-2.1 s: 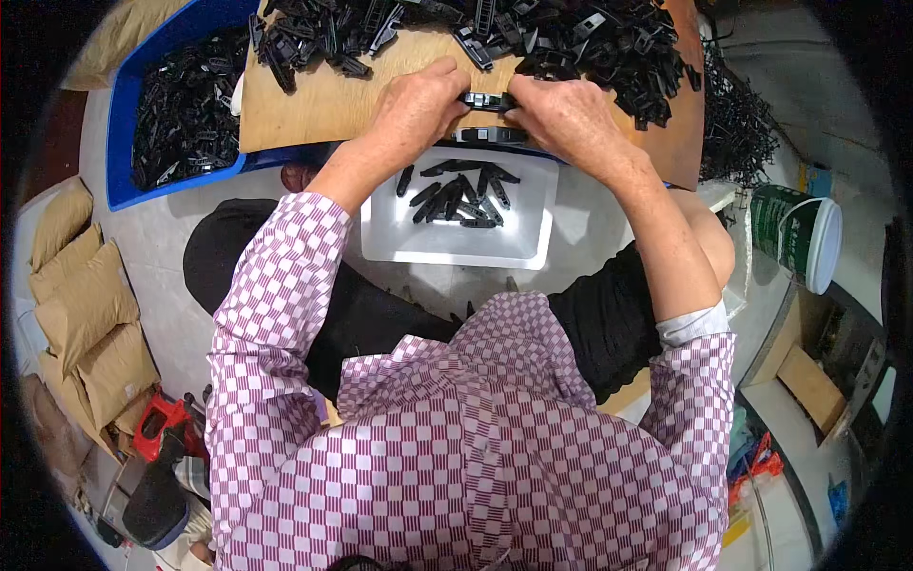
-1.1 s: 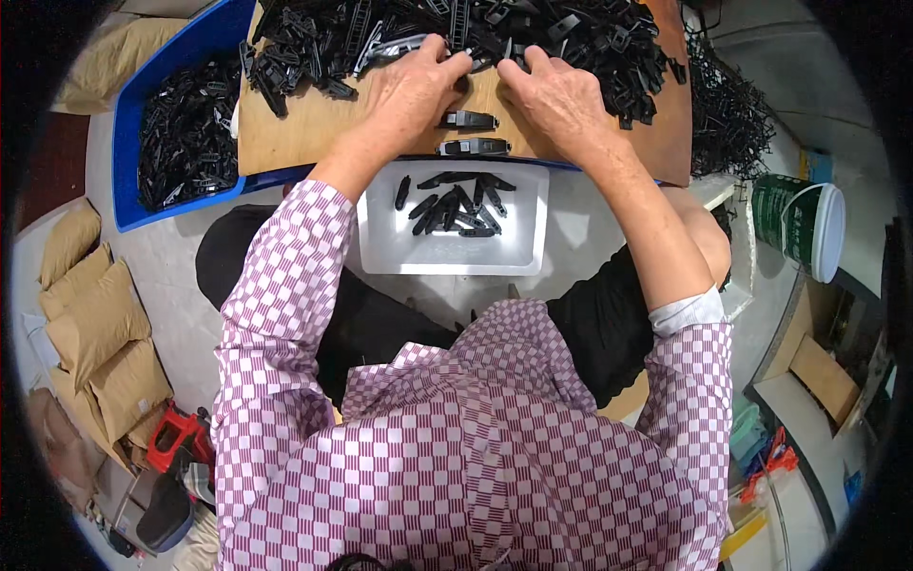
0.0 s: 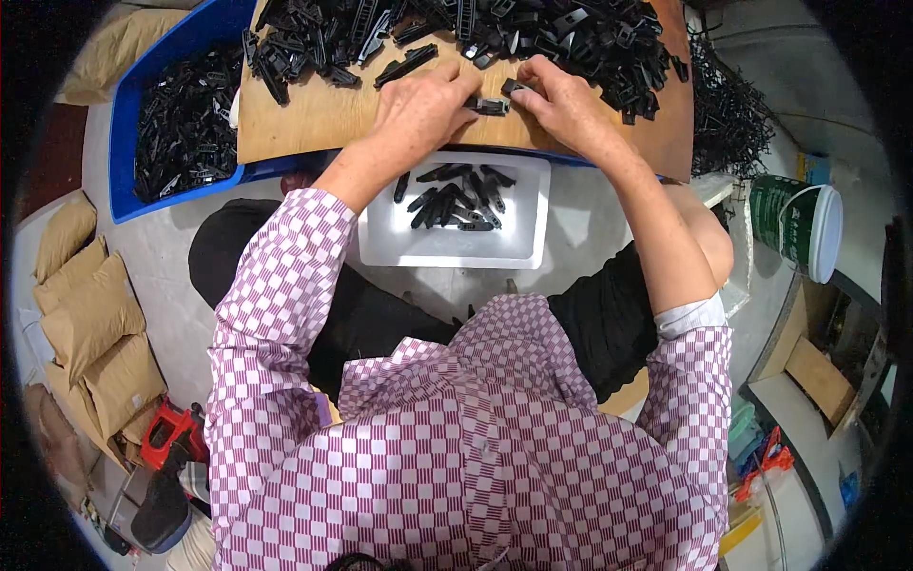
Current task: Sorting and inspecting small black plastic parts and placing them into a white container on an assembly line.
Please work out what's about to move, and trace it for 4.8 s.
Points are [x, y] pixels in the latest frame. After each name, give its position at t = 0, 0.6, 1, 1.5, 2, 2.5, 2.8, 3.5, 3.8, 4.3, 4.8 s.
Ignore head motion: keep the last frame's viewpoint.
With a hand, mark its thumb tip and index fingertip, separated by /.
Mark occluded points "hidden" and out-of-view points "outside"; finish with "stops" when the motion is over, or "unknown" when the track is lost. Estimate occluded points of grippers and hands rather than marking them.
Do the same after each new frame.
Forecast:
black plastic clip: [484, 104] [479, 104] [468, 98] [475, 127] stops
black plastic clip: [407, 64] [407, 64] [407, 64] [416, 56] [466, 79] [467, 93] [467, 91] [466, 90] [474, 103] [475, 99] [481, 99]
small black plastic cap: [514, 89] [507, 105] hidden hidden hidden hidden hidden hidden hidden hidden hidden
small black plastic cap: hidden hidden hidden hidden hidden [549, 74] [542, 86] [529, 94] [520, 103] [517, 98] [510, 96]
left hand: [466, 109]/[463, 93] [456, 110]/[447, 97] [450, 109]/[443, 96] [422, 74]/[410, 55] [454, 96]/[454, 86] [449, 101]/[451, 91] [442, 98]/[438, 84] [442, 96]/[438, 83] [450, 106]/[445, 93] stops
right hand: [519, 94]/[523, 78] [509, 117]/[519, 103] [474, 111]/[492, 103] [559, 65]/[577, 66] [533, 83]/[545, 75] [563, 72]/[556, 57] [559, 74]/[544, 62] [555, 94]/[536, 77] [524, 94]/[519, 77] [524, 104]/[532, 92] [511, 105]/[528, 95]

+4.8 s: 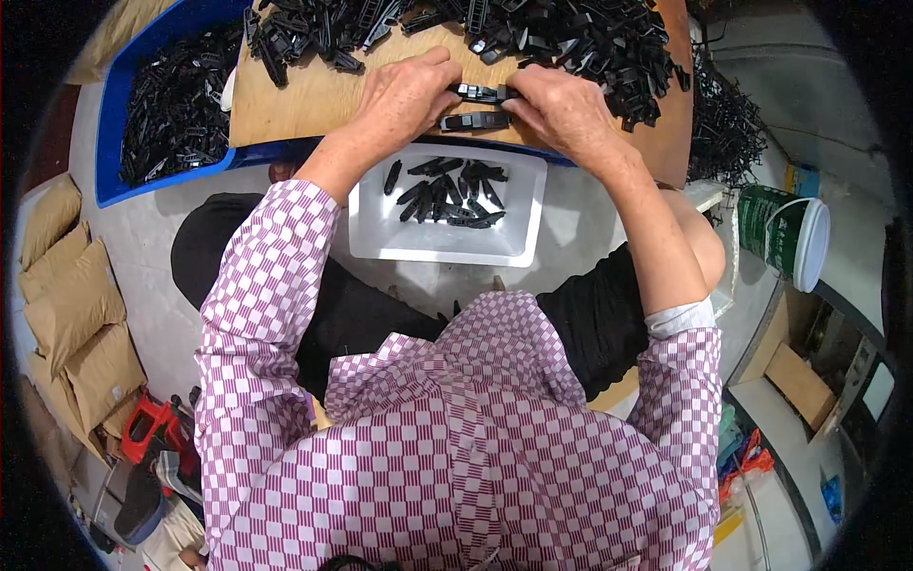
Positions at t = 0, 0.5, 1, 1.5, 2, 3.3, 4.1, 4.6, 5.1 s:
black plastic clip: [481, 93] [466, 90] [468, 116] [468, 116] [468, 116] [468, 116] hidden hidden hidden
black plastic clip: hidden hidden hidden hidden [468, 59] [466, 86] [461, 117] stops
black plastic clip: hidden hidden hidden hidden hidden [445, 34] [454, 53] [459, 81] [450, 85]
small black plastic cap: hidden hidden hidden hidden hidden hidden hidden [493, 61] [498, 82]
left hand: [452, 96]/[446, 83] [450, 97]/[448, 84] [454, 15]/[476, 1] [470, 18]/[499, 8] [452, 55]/[451, 30] [445, 92]/[439, 76] [441, 78]/[429, 64] [441, 80]/[459, 59] [428, 85]/[424, 68]
right hand: [508, 101]/[526, 93] [476, 99]/[492, 92] [496, 71]/[493, 54] [506, 38]/[519, 22] [497, 90]/[505, 74] [497, 98]/[507, 88] [512, 60]/[512, 48] [494, 67]/[495, 58] [508, 87]/[514, 73]

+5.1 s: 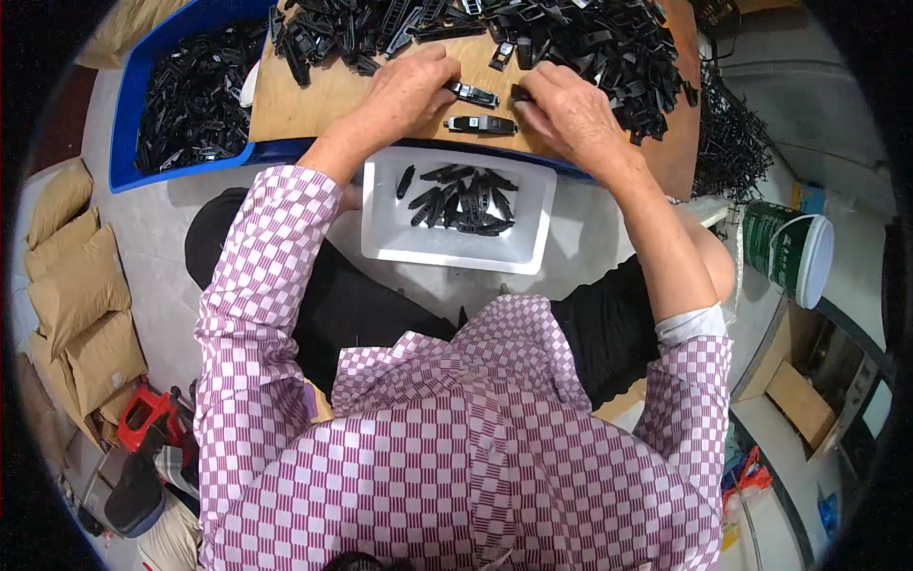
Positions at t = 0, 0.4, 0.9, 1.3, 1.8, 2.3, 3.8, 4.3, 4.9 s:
black plastic clip: [449, 31] [449, 31] [449, 31] [459, 49] [470, 71] [491, 79] hidden hidden hidden
black plastic clip: hidden hidden hidden hidden hidden hidden [393, 51] [445, 105] [445, 98]
small black plastic cap: [519, 94] [497, 98] hidden hidden hidden hidden hidden hidden hidden
small black plastic cap: [502, 54] [502, 54] [503, 64] [504, 72] [505, 81] [516, 76] hidden hidden hidden
left hand: [451, 94]/[448, 77] [459, 98]/[452, 84] [456, 106]/[449, 89] [452, 48]/[455, 32] [455, 65]/[475, 45] [467, 78]/[477, 60] [393, 74]/[396, 54] [437, 108]/[441, 92] [437, 99]/[431, 79]
right hand: [529, 99]/[534, 86] [502, 111]/[517, 99] [494, 95]/[498, 84] [507, 65]/[494, 53] [515, 82]/[513, 69] [524, 86]/[532, 76] [496, 69]/[509, 62] [493, 55]/[498, 45] [505, 77]/[510, 71]

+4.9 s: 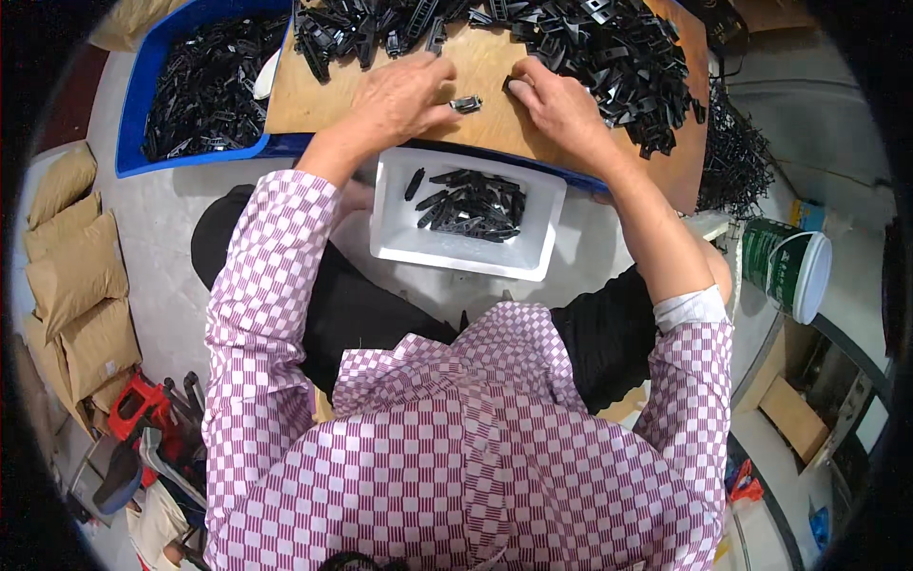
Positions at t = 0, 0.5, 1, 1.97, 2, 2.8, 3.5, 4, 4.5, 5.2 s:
black plastic clip: [462, 104] [479, 109] [475, 105] [478, 117] stops
black plastic clip: [435, 39] [435, 39] [435, 39] [449, 37] [451, 41] [491, 97] [484, 94] [491, 102] stops
small black plastic cap: [512, 86] [521, 89] [504, 109] hidden hidden hidden hidden hidden hidden hidden
small black plastic cap: hidden hidden hidden [564, 89] [564, 88] [532, 96] hidden hidden hidden hidden
small black plastic cap: hidden hidden hidden hidden hidden hidden hidden [522, 55] [527, 69] [511, 80]
left hand: [451, 104]/[446, 84] [462, 112]/[458, 95] [456, 109]/[451, 96] [434, 62]/[416, 52] [435, 60]/[418, 49] [467, 95]/[466, 82] [471, 101]/[473, 86] [477, 38]/[470, 21] [473, 75]/[473, 49] [462, 85]/[456, 75]
right hand: [518, 86]/[524, 80] [520, 91]/[536, 79] [506, 117]/[520, 103] [594, 121]/[591, 104] [593, 120]/[589, 103] [541, 107]/[547, 92] [496, 102]/[513, 93] [542, 73]/[546, 62] [539, 77]/[550, 66] [519, 84]/[531, 75]

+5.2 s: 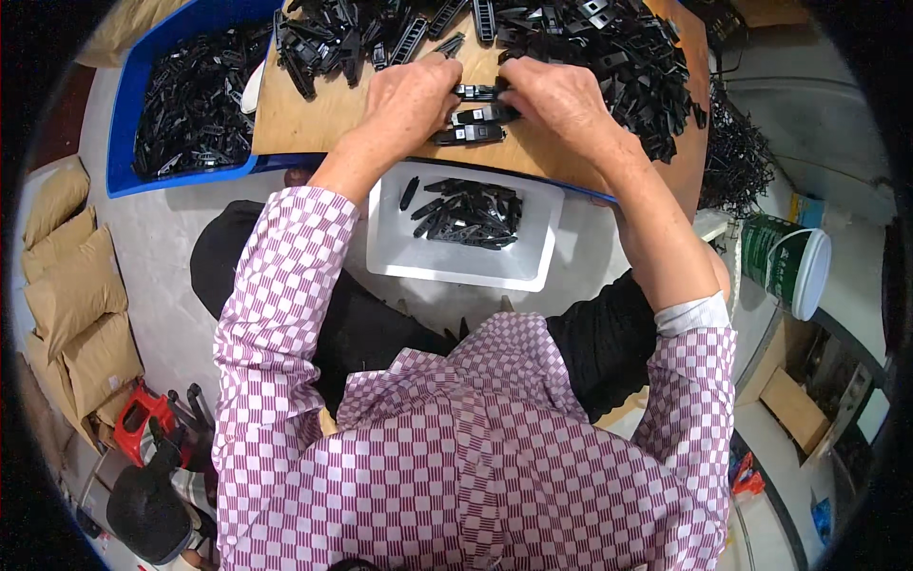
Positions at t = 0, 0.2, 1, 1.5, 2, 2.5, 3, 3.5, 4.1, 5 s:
black plastic clip: [476, 93] [477, 91] [468, 160] [468, 160] [468, 160] [468, 160] [468, 160] [468, 160] [468, 160] hidden
black plastic clip: hidden hidden [391, 115] [447, 99] [470, 108] [480, 115] [471, 111] [478, 146] stops
black plastic clip: [447, 47] [447, 47] [447, 47] [447, 47] [447, 47] [447, 47] [447, 47] [441, 52] [451, 78] [475, 112]
small black plastic cap: hidden hidden hidden hidden hidden hidden hidden [501, 48] [512, 79] [515, 100]
left hand: [451, 94]/[445, 84] [452, 95]/[446, 86] [373, 94]/[362, 78] [439, 101]/[431, 87] [460, 108]/[452, 93] [456, 113]/[450, 99] [457, 120]/[450, 105] [429, 77]/[413, 64] [427, 93]/[414, 78] [450, 116]/[452, 102]
right hand: [510, 90]/[522, 80] [504, 95]/[517, 86] [523, 107]/[527, 92] [544, 66]/[538, 56] [517, 96]/[515, 75] [517, 110]/[521, 93] [485, 125]/[501, 115] [515, 60]/[523, 50] [539, 89]/[536, 75] [523, 108]/[529, 93]

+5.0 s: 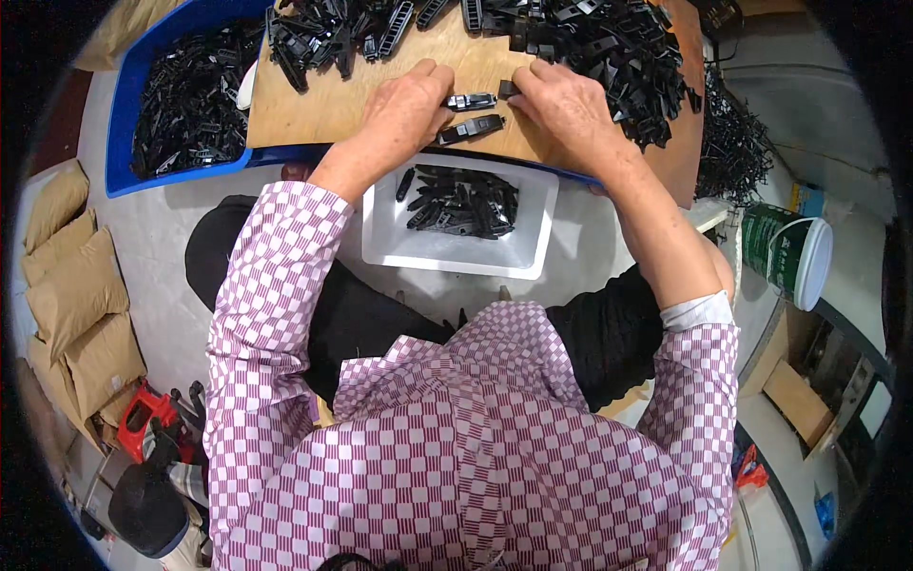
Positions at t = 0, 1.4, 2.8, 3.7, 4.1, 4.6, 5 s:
black plastic clip: [469, 101] [459, 127] stops
black plastic clip: hidden hidden [467, 30] [467, 30] [472, 42] [501, 72] [485, 64]
left hand: [445, 107]/[447, 93] [430, 76]/[417, 62] [440, 101]/[437, 90] [440, 105]/[442, 93] [455, 46]/[457, 30] [468, 65]/[472, 55] [451, 69]/[464, 57]
right hand: [518, 98]/[524, 83] [524, 81]/[548, 76] [513, 83]/[520, 66] [482, 105]/[494, 94] [495, 63]/[502, 48] [525, 69]/[525, 53] [527, 86]/[527, 68]

